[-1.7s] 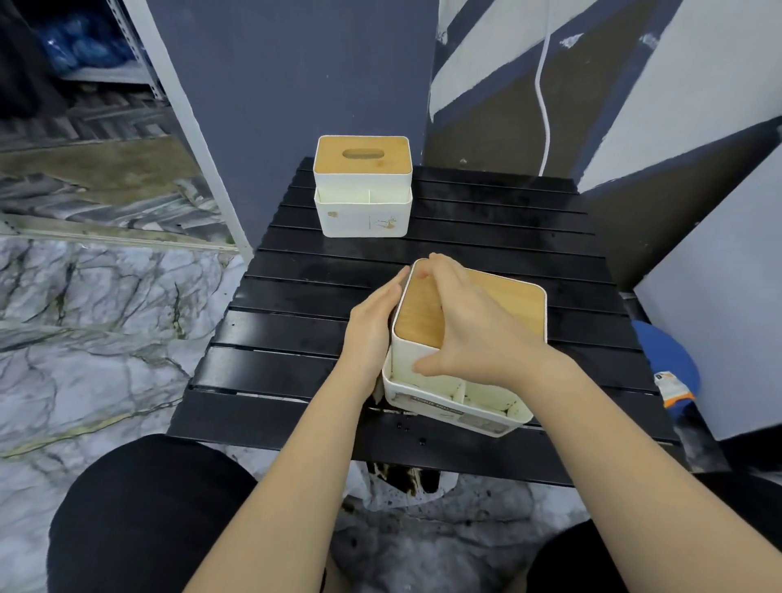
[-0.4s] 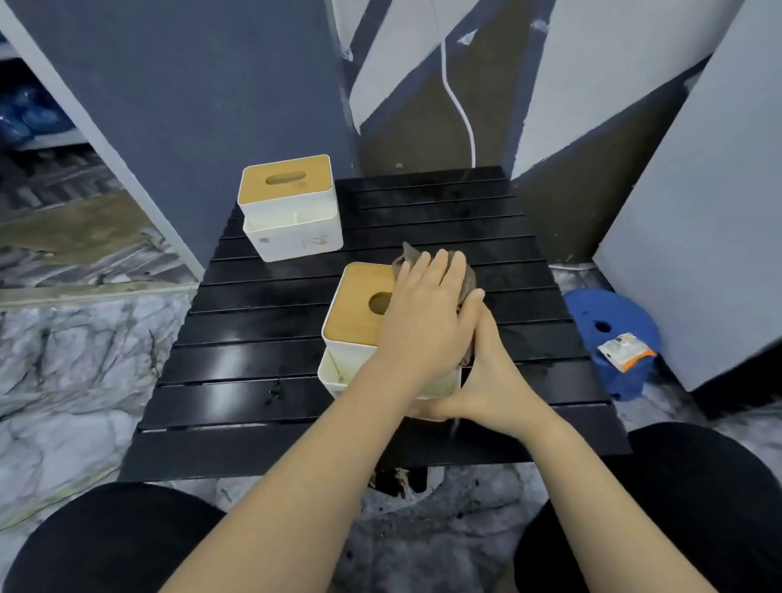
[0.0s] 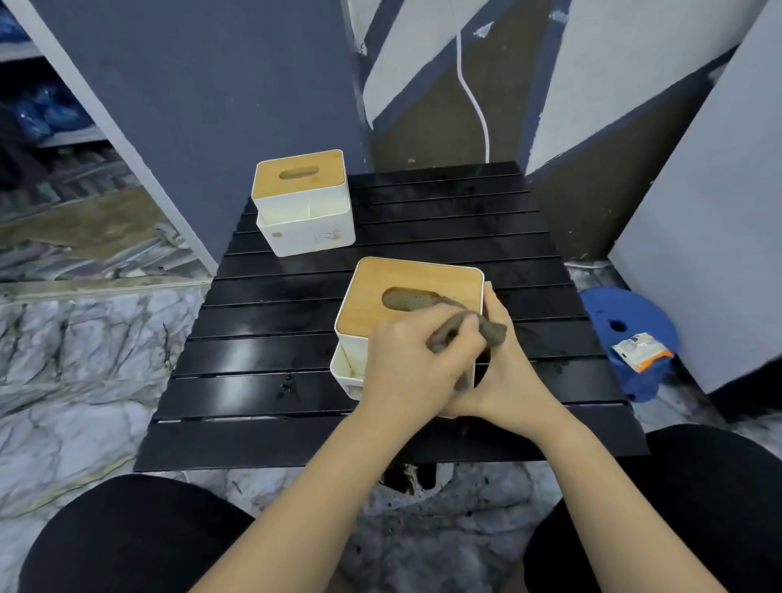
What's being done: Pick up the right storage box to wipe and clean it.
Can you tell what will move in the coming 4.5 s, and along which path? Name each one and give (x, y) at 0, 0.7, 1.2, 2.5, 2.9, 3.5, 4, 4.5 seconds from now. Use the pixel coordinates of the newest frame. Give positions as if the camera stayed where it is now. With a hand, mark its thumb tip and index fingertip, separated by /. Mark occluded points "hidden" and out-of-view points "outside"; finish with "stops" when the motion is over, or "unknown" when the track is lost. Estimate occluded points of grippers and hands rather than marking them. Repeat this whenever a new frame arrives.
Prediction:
white storage box with wooden lid: (407, 330) (415, 331) (407, 334) (406, 341) (406, 345) (401, 346) stops
gray-brown cleaning cloth: (467, 326) (392, 279) (451, 278) (377, 268) (336, 320) (412, 340) (335, 336) (435, 362)
left hand: (468, 317)/(475, 334) (429, 289)/(392, 261) (468, 291)/(461, 261) (386, 253)/(388, 245) (338, 305)/(342, 292) (428, 367)/(432, 339) (336, 346)/(342, 336) (453, 353)/(459, 344)
right hand: (423, 411)/(466, 283) (405, 352)/(469, 260) (414, 351)/(470, 264) (412, 363)/(464, 265) (409, 370)/(460, 272) (404, 374)/(457, 274) (411, 380)/(458, 276) (418, 393)/(477, 275)

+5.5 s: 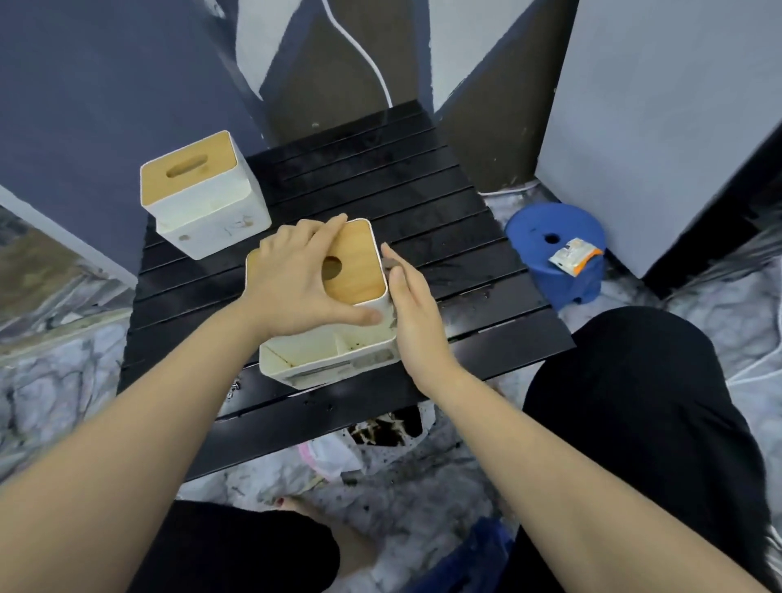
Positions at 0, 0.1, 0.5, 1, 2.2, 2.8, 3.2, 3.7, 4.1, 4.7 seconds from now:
white storage box with wooden lid: (324, 303) (323, 301) (325, 286) (326, 321) (317, 340) (332, 304) (330, 296) (320, 288) (312, 296) (296, 319)
gray-brown cleaning cloth: (389, 264) (395, 275) (404, 287) (374, 236) (407, 292) (419, 267) (409, 297) (411, 303) (408, 307) (410, 269)
left hand: (380, 314)/(347, 217) (383, 306)/(343, 213) (386, 272)/(317, 207) (383, 339)/(351, 236) (313, 399)/(312, 332) (383, 269)/(321, 287) (382, 239)/(330, 253) (354, 330)/(325, 267) (375, 303)/(313, 273) (323, 368)/(307, 299)
right hand: (395, 269)/(382, 248) (400, 283)/(388, 260) (396, 288)/(423, 260) (384, 226)/(361, 235) (422, 257)/(397, 251) (430, 252)/(403, 250) (401, 305)/(419, 273) (404, 299)/(402, 272) (406, 294)/(402, 274) (434, 229)/(406, 242)

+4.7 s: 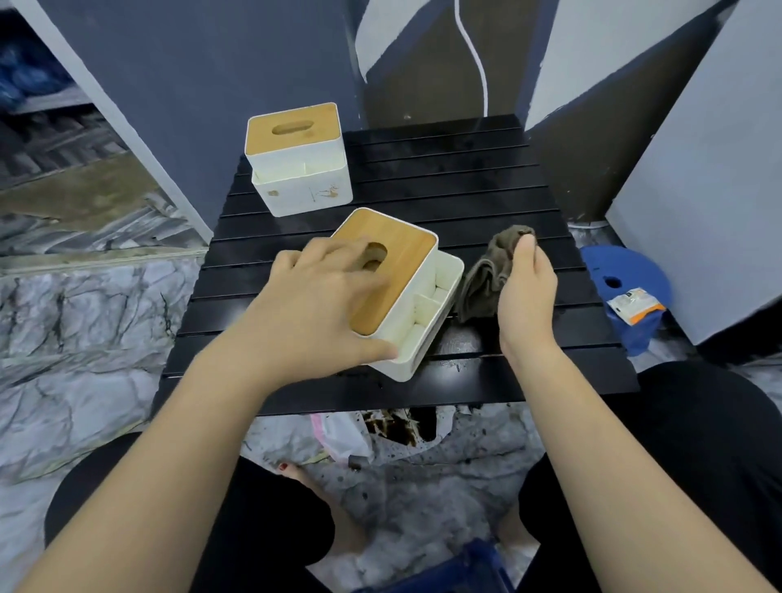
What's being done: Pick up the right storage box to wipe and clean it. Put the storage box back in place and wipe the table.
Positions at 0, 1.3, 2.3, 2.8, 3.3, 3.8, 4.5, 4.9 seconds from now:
white storage box with wooden lid: (385, 291) (369, 310) (424, 142) (417, 132) (422, 142) stops
gray-brown cleaning cloth: (491, 273) (446, 355) (478, 157) (461, 93) (399, 130) (397, 125) (448, 123) (334, 108)
left hand: (403, 343)/(396, 276) (364, 397)/(312, 314) (409, 177)/(390, 135) (420, 151)/(364, 88) (414, 136)/(414, 109) (413, 122)/(389, 124) (441, 132)/(441, 117) (358, 83)/(319, 96)
right hand: (528, 240)/(493, 246) (382, 403)/(442, 304) (439, 176)/(467, 140) (445, 96)/(449, 77) (436, 178)/(435, 110) (436, 178)/(432, 111) (436, 176)/(433, 107) (425, 170)/(448, 90)

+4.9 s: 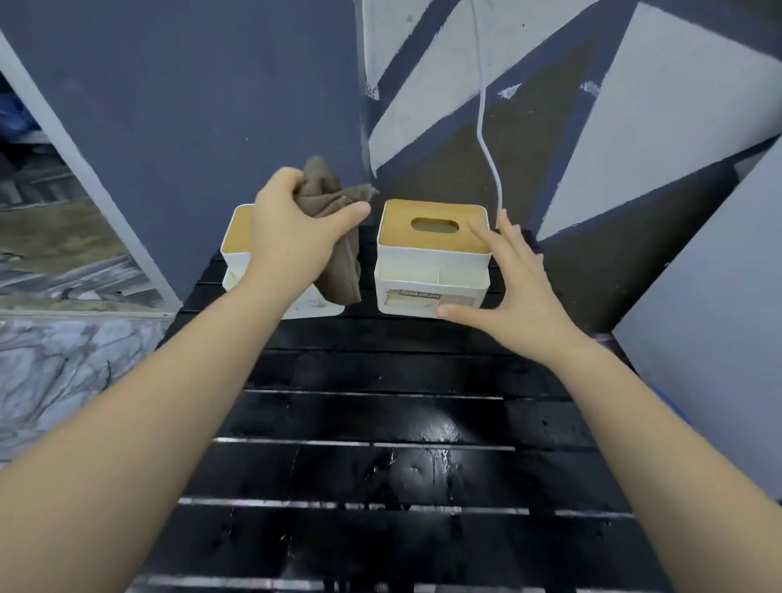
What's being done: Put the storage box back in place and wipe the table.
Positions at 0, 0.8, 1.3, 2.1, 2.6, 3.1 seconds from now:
gray-brown cleaning cloth: (334, 226) (368, 498) (477, 530) (547, 513) (252, 375) (537, 571)
left hand: (368, 204)/(318, 209) (381, 526)/(341, 460) (468, 556)/(457, 505) (534, 544)/(535, 497) (256, 396)/(227, 382) outside/(541, 556)
right hand: (437, 309)/(473, 219) (536, 576)/(548, 494) (557, 557)/(557, 492) (574, 552)/(577, 493) (563, 551)/(575, 492) (573, 538)/(580, 487)

